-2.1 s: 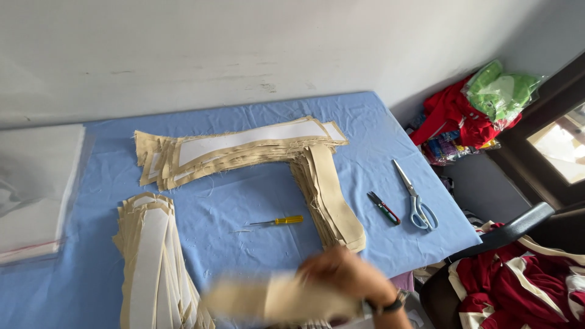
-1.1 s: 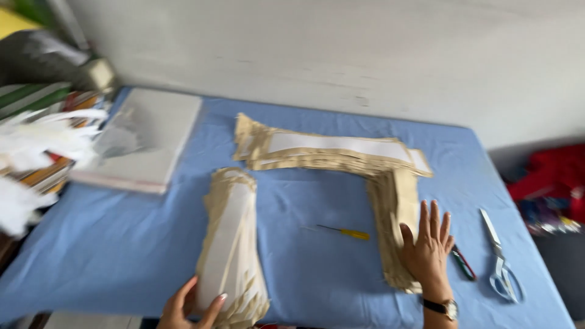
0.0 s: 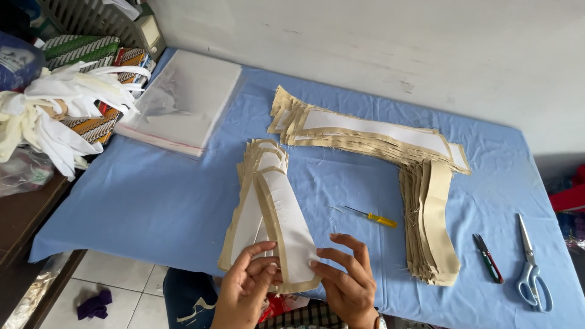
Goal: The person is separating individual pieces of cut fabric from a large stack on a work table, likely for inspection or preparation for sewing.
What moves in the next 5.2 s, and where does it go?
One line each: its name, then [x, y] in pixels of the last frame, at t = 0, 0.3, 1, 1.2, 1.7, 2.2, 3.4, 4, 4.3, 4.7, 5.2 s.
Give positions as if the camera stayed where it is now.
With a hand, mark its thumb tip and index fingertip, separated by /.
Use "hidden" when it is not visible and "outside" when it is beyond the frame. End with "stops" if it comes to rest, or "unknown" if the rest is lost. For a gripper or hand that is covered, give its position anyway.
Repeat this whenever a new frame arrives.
beige fabric cuff piece with white interfacing: [287, 230] [292, 243] [295, 249] [293, 248] [289, 252] [293, 258] [314, 292] [314, 297] [321, 297] [315, 299] [320, 295]
left hand: [273, 264]/[275, 245] [292, 281]/[293, 254] [314, 291]/[316, 282] [306, 282]/[313, 277] [304, 289]/[323, 278] [335, 282]/[333, 278] [297, 270]/[297, 298] [298, 260]/[294, 292] [310, 272]/[303, 310] [294, 264]/[304, 294] [323, 294]/[329, 297]
right hand: [324, 262]/[315, 264] [342, 268]/[323, 274] [346, 279]/[332, 288] [342, 280]/[329, 289] [329, 285]/[352, 277] [347, 287]/[332, 267] [334, 250]/[343, 279] [327, 247]/[326, 262] [325, 245]/[323, 264] [319, 241]/[321, 265] [318, 245]/[322, 268]

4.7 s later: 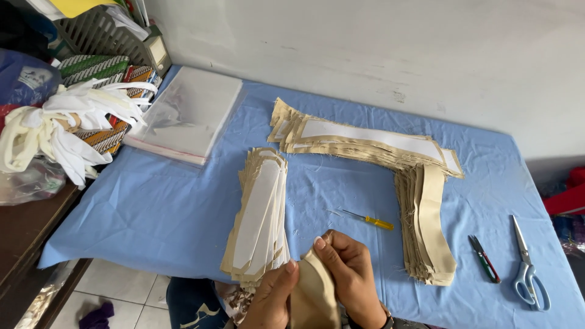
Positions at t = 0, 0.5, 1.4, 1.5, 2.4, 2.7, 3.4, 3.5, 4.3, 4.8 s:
beige fabric cuff piece with white interfacing: [314, 294] [318, 291] [308, 287] [307, 285] [292, 259] [289, 266] [293, 285] [298, 290] [310, 259] [327, 268]
left hand: [294, 261]/[303, 291] [321, 289]/[328, 293] [314, 284]/[311, 271] [311, 280]/[308, 274] [299, 262]/[308, 261] [298, 269]/[307, 271] [294, 268]/[284, 271] [291, 267]/[282, 271] [248, 302]/[243, 296] [318, 291]/[299, 265]
right hand: [317, 240]/[319, 263] [316, 244]/[320, 266] [294, 270]/[302, 277] [292, 278]/[302, 281] [314, 273]/[312, 260] [313, 270]/[306, 275] [307, 277]/[309, 275] [312, 274]/[309, 274] [354, 235]/[366, 218] [348, 252]/[348, 253]

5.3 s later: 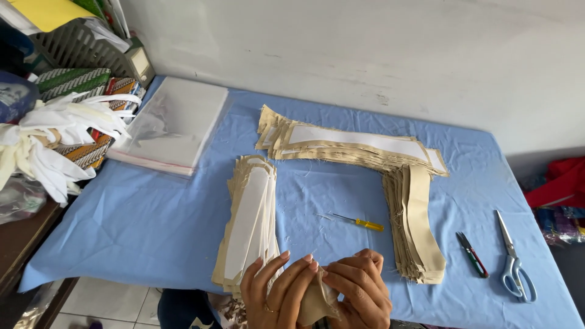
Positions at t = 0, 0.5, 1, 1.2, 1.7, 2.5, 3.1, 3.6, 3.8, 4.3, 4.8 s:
beige fabric cuff piece with white interfacing: [315, 300] [306, 305] [301, 321] [301, 317] [299, 288] [300, 301] [297, 302] [296, 301] [296, 301] [302, 305] [280, 288]
left hand: [308, 282]/[317, 267] [295, 300]/[305, 265] [298, 296]/[300, 306] [297, 286]/[299, 288] [262, 257]/[271, 250] [307, 288]/[290, 286] [291, 279]/[291, 288] [289, 280]/[287, 295] [285, 277]/[281, 298] [292, 287]/[293, 296] [265, 266]/[269, 276]
right hand: [322, 276]/[320, 279] [324, 271]/[315, 270] outside/[321, 328] [321, 294]/[320, 300] [313, 256]/[315, 279] [319, 261]/[317, 291] [317, 262]/[306, 261] [327, 282]/[298, 276] [321, 292]/[309, 276] [322, 286]/[328, 286] [342, 262]/[354, 256]

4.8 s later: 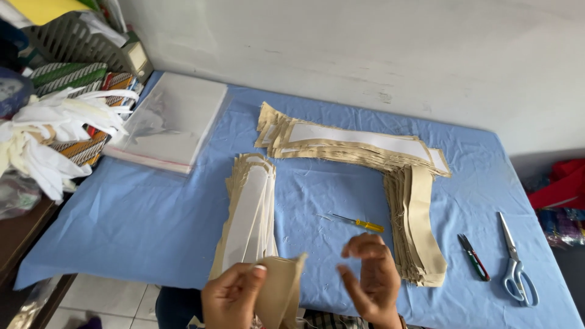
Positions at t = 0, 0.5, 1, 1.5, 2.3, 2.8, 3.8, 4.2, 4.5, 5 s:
beige fabric cuff piece with white interfacing: [278, 291] [299, 299] [279, 280] [281, 281] [296, 295] [292, 296] [291, 300] [295, 304] [296, 302] [298, 306]
yellow-handled screwdriver: [360, 223] [360, 223] [358, 226] [339, 265] [316, 302] hidden hidden hidden hidden hidden
left hand: [262, 268]/[267, 278] [295, 284]/[299, 283] [262, 262]/[274, 269] [260, 256]/[267, 275] [297, 278]/[295, 287] [291, 278]/[290, 290] [286, 284]/[292, 270] [294, 287]/[297, 277] [296, 286]/[297, 282] [304, 291]/[291, 310]
right hand: [341, 266]/[353, 260] [314, 282]/[324, 282] [356, 229]/[356, 223] [344, 266]/[336, 258] [314, 292]/[333, 295] [314, 297]/[338, 300] [318, 299]/[336, 304] [318, 301]/[339, 308] [319, 301]/[339, 309] [322, 304]/[341, 310]

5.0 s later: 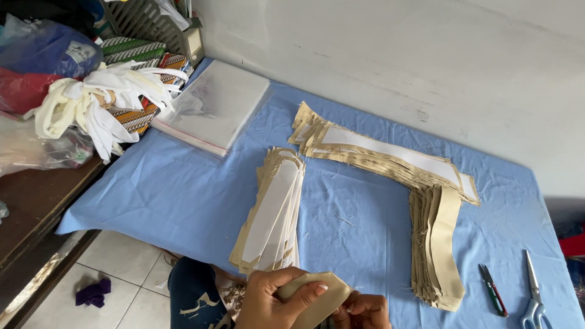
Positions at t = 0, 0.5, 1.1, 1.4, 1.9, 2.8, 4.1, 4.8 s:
beige fabric cuff piece with white interfacing: [317, 298] [313, 294] [283, 278] [294, 287] [297, 295] [317, 250] [303, 240] [308, 254]
yellow-handled screwdriver: hidden hidden [369, 242] [388, 235] stops
left hand: [325, 284]/[309, 300] [319, 279]/[302, 297] [270, 257]/[261, 287] [286, 266]/[270, 293] [313, 299]/[271, 299] [246, 256]/[258, 254] [241, 258]/[240, 268] [272, 259]/[258, 226]
right hand: [336, 303]/[354, 312] [331, 301]/[349, 311] [372, 248]/[373, 239] [372, 250]/[363, 239] [329, 268]/[334, 282] [396, 236]/[388, 239] [375, 245]/[376, 235] [362, 268]/[364, 260]

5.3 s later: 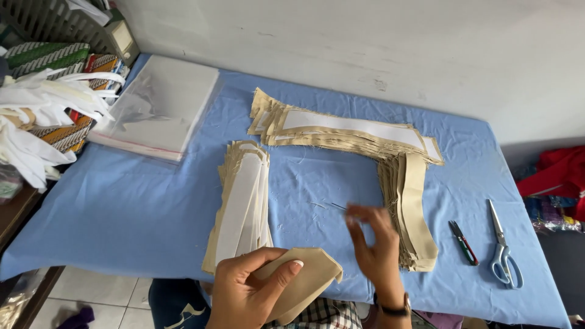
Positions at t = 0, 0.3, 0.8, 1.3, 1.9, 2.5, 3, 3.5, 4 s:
beige fabric cuff piece with white interfacing: [302, 281] [290, 271] [289, 266] [307, 278] [300, 279] [299, 288] [283, 282] [291, 291] [291, 295]
yellow-handled screwdriver: [347, 209] [356, 215] [333, 272] hidden hidden hidden [314, 279] [313, 306] [311, 313]
left hand: [298, 264]/[295, 265] [278, 251]/[286, 248] [270, 243]/[281, 243] [304, 263]/[307, 268] [292, 262]/[303, 253] [301, 271]/[294, 287] [266, 260]/[277, 274] [304, 272]/[286, 296] [299, 279]/[304, 264]
right hand: [351, 220]/[347, 216] [358, 219]/[358, 213] [340, 279]/[345, 275] [329, 282]/[331, 281] [326, 280]/[329, 287] [325, 286]/[331, 295] [329, 280]/[324, 281] [323, 291]/[320, 289] [321, 292]/[317, 290]

